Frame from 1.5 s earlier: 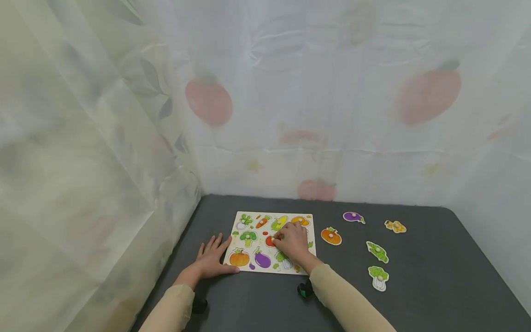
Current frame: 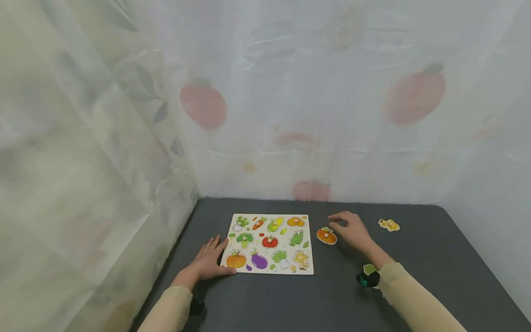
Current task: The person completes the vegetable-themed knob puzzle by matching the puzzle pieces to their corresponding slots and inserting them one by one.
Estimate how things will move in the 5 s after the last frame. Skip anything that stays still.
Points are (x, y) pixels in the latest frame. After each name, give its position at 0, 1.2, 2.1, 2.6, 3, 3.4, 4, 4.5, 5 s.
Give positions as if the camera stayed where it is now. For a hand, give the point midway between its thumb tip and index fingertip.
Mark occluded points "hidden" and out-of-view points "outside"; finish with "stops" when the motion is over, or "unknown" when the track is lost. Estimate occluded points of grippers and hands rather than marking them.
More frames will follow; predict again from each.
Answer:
green pea pod puzzle piece: hidden (371, 249) (371, 249) (370, 248) (370, 248) (370, 248) (360, 241) (332, 232) (310, 232)

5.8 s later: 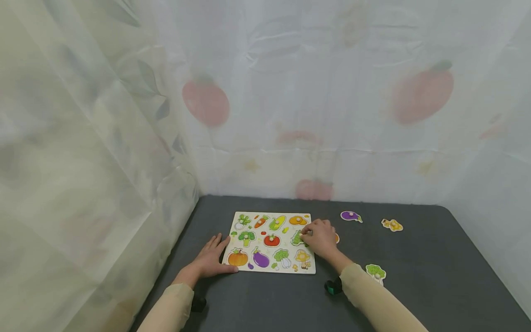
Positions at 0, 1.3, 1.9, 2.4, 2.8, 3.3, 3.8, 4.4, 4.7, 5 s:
right hand: (295, 237) (294, 238) (294, 238) (295, 236) (313, 227) (325, 231) (326, 236) stops

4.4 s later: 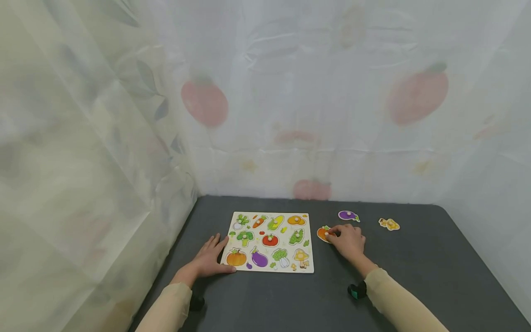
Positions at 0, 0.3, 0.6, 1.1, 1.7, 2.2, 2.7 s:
orange pumpkin puzzle piece: (327, 234) (326, 234) (327, 234) (327, 234) (327, 234) (326, 232) (309, 229)
right hand: (324, 236) (324, 236) (323, 236) (324, 236) (323, 236) (323, 233) (305, 231)

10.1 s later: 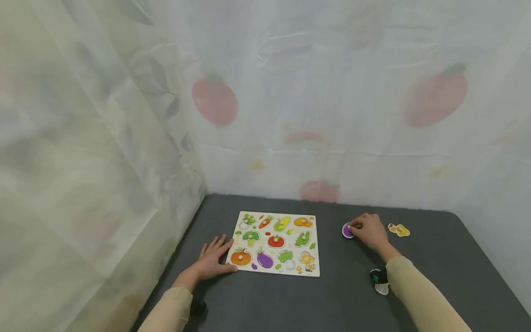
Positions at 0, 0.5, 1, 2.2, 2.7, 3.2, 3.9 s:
purple eggplant puzzle piece: (349, 230) (348, 238) (347, 240) (347, 240) (347, 240) (336, 234) (302, 239)
right hand: (345, 229) (342, 239) (342, 241) (343, 241) (343, 240) (333, 236) (298, 241)

